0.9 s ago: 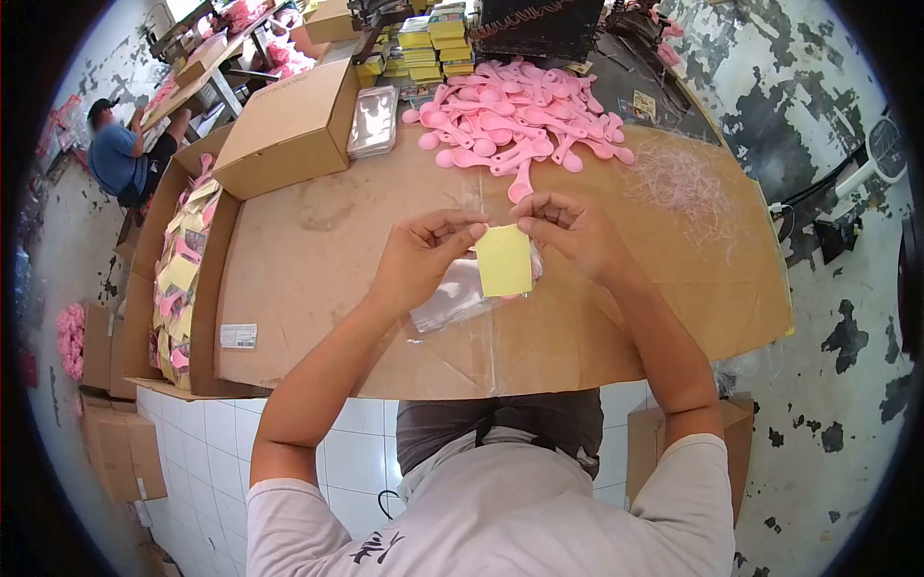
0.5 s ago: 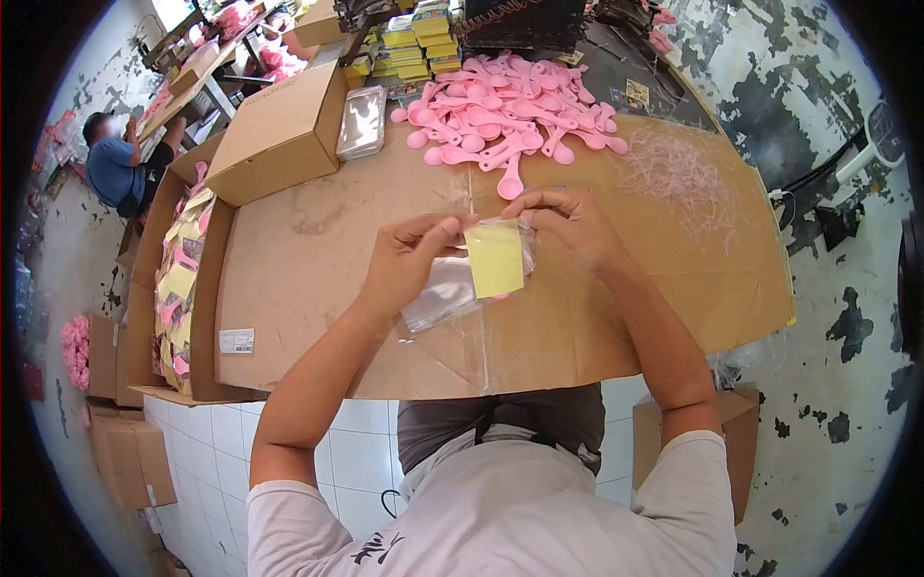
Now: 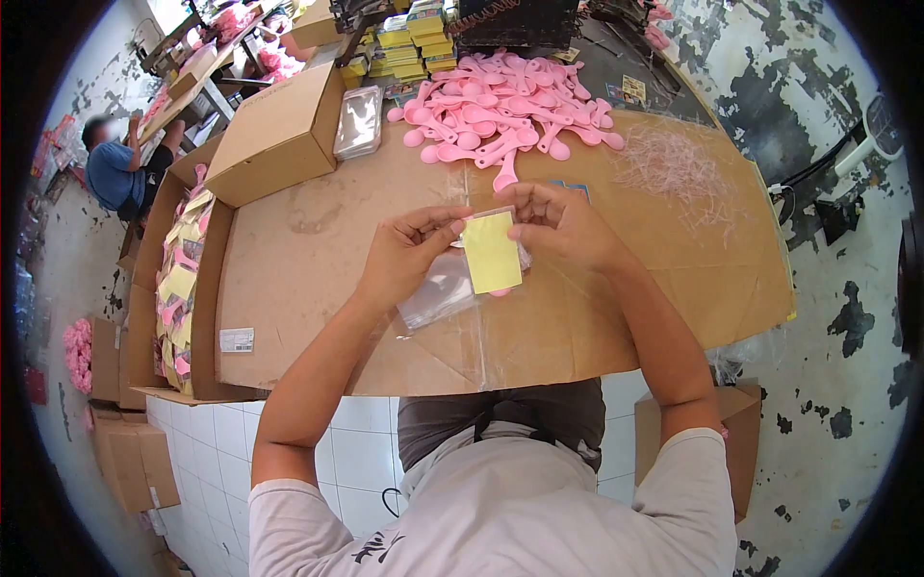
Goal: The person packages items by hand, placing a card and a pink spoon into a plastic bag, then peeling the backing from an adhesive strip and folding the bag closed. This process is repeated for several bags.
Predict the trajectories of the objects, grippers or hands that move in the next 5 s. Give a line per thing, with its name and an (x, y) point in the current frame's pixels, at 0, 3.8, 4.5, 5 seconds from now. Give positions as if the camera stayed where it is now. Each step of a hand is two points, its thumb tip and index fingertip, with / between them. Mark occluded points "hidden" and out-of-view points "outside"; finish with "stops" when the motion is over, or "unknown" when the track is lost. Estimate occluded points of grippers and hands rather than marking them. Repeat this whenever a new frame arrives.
clear plastic bag: hidden (483, 277) (463, 271) (454, 206)
blue picture card with yellow back: hidden (542, 201) (547, 191) (521, 208)
left hand: (460, 225)/(470, 210) (436, 300)/(430, 295) (463, 236)/(459, 227) (437, 196)/(442, 197)
right hand: (511, 232)/(499, 207) (554, 208)/(556, 179) (558, 184)/(556, 179) (533, 202)/(530, 196)

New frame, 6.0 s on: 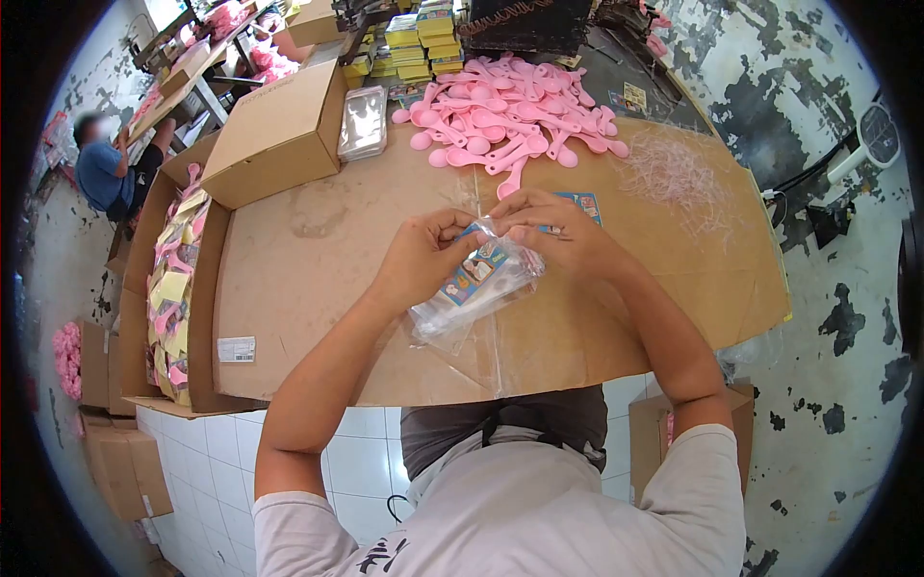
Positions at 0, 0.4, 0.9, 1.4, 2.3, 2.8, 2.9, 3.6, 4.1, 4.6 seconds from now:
clear plastic bag: (465, 281) (462, 274) (472, 281) (473, 283) (486, 275) (490, 280) (491, 270) (492, 250) (505, 263) (510, 265)
blue picture card with yellow back: (474, 270) (469, 259) (479, 269) (470, 291) (484, 289) (488, 297) (489, 284) (493, 271) (506, 265) (511, 266)
pink plastic spoon: hidden hidden (516, 191) (476, 271) (494, 243) (500, 253) (498, 242) (494, 227) hidden hidden
thin adhesive backing strip: hidden hidden hidden hidden (497, 214) (533, 188) hidden hidden hidden hidden
left hand: (484, 237)/(486, 232) (476, 227)/(477, 222) (489, 235)/(491, 227) (483, 231)/(499, 218) (485, 235)/(490, 196) (492, 250)/(495, 209) (489, 240)/(496, 205) (480, 222)/(484, 199) (483, 225)/(491, 214) (485, 234)/(495, 219)
right hand: (518, 226)/(507, 212) (523, 167)/(508, 144) (524, 179)/(534, 135) (526, 196)/(516, 189) (510, 197)/(509, 181) (542, 168)/(545, 166) (599, 164)/(595, 166) (515, 242)/(506, 222) (531, 222)/(520, 214) (536, 227)/(525, 218)

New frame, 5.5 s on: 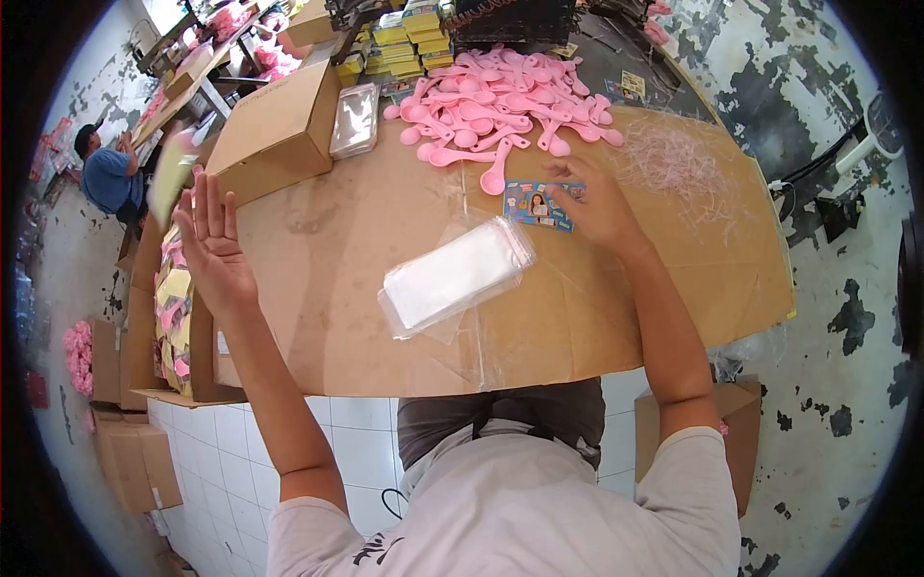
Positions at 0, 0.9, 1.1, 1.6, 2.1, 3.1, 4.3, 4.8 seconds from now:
clear plastic bag: (456, 276) (465, 270) (461, 265) (463, 255) (459, 287) (449, 272) (459, 284) (465, 284)
blue picture card with yellow back: (539, 203) (542, 195) (535, 196) (525, 195) (495, 245) (457, 262) (452, 291) (465, 295)
pink plastic spoon: hidden hidden hidden hidden hidden (542, 146) (492, 217) (463, 282)
left hand: (190, 210)/(206, 185) (447, 234)/(438, 225) (445, 221)/(440, 209) (471, 234)/(455, 192) (483, 249)/(479, 201) (468, 225)/(474, 210) (475, 227)/(482, 210) (472, 233)/(487, 206)
right hand: (552, 191)/(552, 167) (560, 181)/(562, 170) (552, 181)/(552, 170) (546, 181)/(541, 169) (504, 221)/(497, 207) (536, 160)/(532, 139) (513, 188)/(513, 168) (505, 228)/(493, 212)

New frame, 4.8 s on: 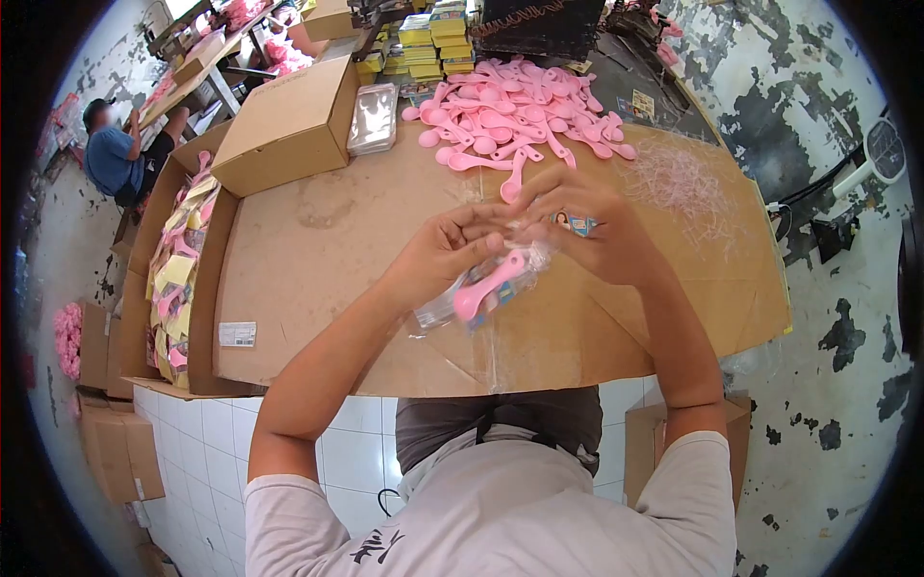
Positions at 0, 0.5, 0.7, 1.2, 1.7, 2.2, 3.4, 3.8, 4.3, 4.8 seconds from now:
clear plastic bag: (491, 286) (518, 257) (504, 280) (502, 287) (502, 265) (509, 256) (519, 266) (518, 262) (417, 230) hidden
blue picture card with yellow back: (494, 296) (526, 272) (501, 296) (496, 304) (500, 279) (508, 265) (518, 272) (517, 266) (417, 223) hidden
pink plastic spoon: (489, 284) (507, 251) (505, 256) (501, 247) (499, 240) hidden hidden hidden (381, 184) hidden
blue picture card with yellow back: (576, 224) (576, 224) (576, 224) (576, 224) (576, 224) (576, 224) (576, 224) (576, 224) (576, 224) (606, 216)
left hand: (500, 237)/(512, 212) (510, 255)/(514, 198) (503, 243)/(508, 202) (502, 253)/(507, 215) (491, 220)/(501, 202) (490, 217)/(495, 211) (492, 229)/(499, 220) (490, 230)/(496, 215) (378, 212)/(380, 198) (376, 219)/(377, 196)
right hand: (536, 233)/(526, 218) (549, 214)/(544, 194) (538, 197)/(538, 181) (538, 186)/(543, 182) (678, 166)/(680, 136) (521, 228)/(513, 214) (537, 230)/(528, 224) (535, 243)/(521, 210) (579, 202)/(577, 182) (575, 216)/(576, 195)

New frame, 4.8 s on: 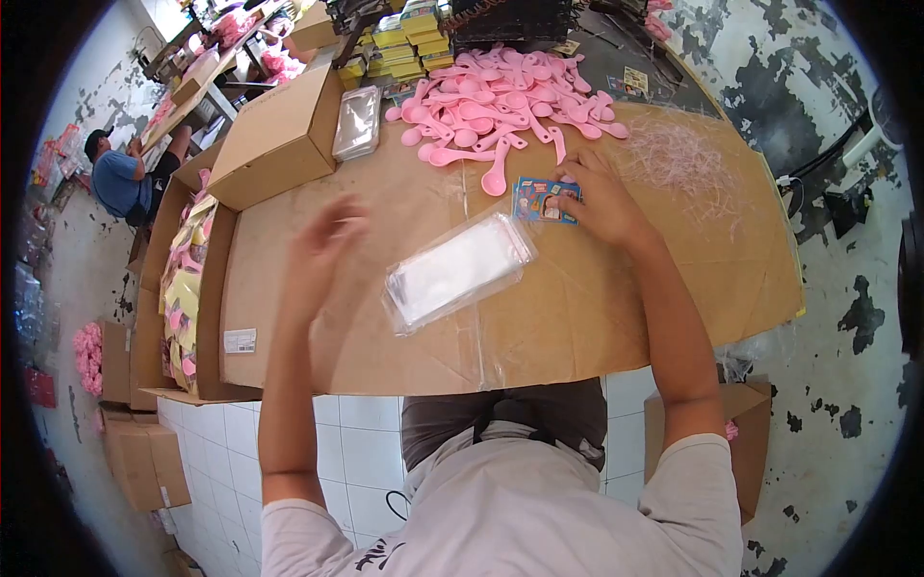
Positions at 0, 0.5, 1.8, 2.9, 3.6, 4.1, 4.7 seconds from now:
clear plastic bag: (458, 270) (461, 265) (463, 262) (463, 267) (461, 267) (483, 232) (468, 274)
blue picture card with yellow back: (547, 201) (547, 193) (508, 202) (459, 250) (450, 264) (474, 241) (432, 296)
pink plastic spoon: (559, 147) (559, 147) (559, 147) (532, 174) (465, 263) (496, 209) (491, 214)
left hand: (349, 223)/(353, 201) (473, 224)/(463, 215) (485, 225)/(488, 209) (483, 221)/(486, 203) (473, 213)/(489, 203) (476, 236)/(477, 185) (477, 235)/(475, 193)
right hand: (561, 202)/(560, 180) (559, 187)/(562, 175) (523, 194)/(529, 171) (537, 144)/(535, 115) (512, 185)/(500, 158) (507, 195)/(505, 178) (483, 205)/(477, 186)

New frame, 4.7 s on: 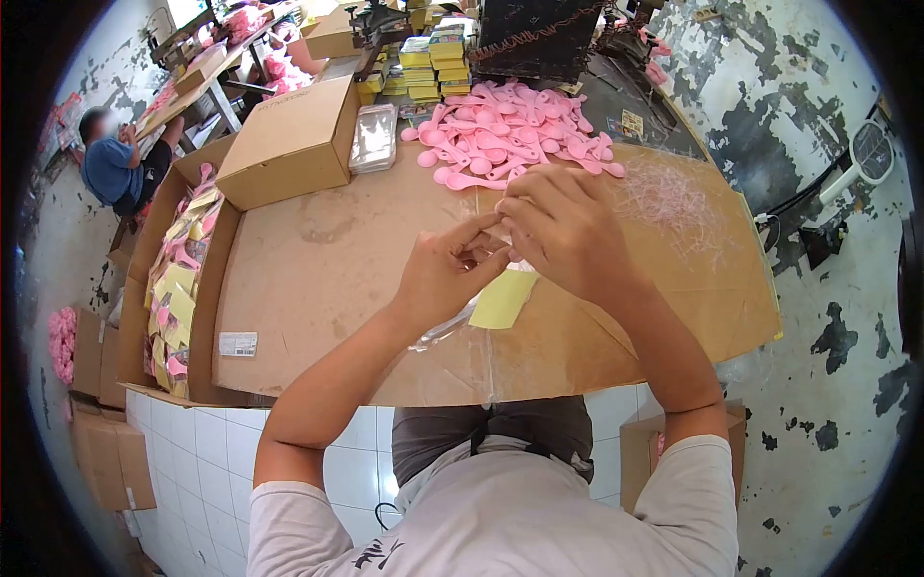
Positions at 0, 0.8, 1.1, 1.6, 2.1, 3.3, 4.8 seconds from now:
clear plastic bag: (504, 288) (508, 267) (504, 268) (518, 268) (521, 270) hidden hidden
blue picture card with yellow back: (502, 299) (507, 280) (503, 277) (518, 272) (521, 273) hidden hidden
blue picture card with yellow back: (572, 220) (572, 220) hidden hidden hidden (569, 231) (532, 242)
left hand: (507, 255)/(506, 217) (502, 236)/(504, 218) (497, 228)/(500, 215) (492, 232)/(502, 217) (494, 235)/(502, 225) (476, 262)/(469, 241) (502, 264)/(503, 234)
right hand: (519, 228)/(518, 211) (681, 192)/(680, 161) (529, 248)/(518, 224) (541, 228)/(530, 218) (544, 238)/(532, 224) (567, 226)/(570, 211) (529, 234)/(525, 212)

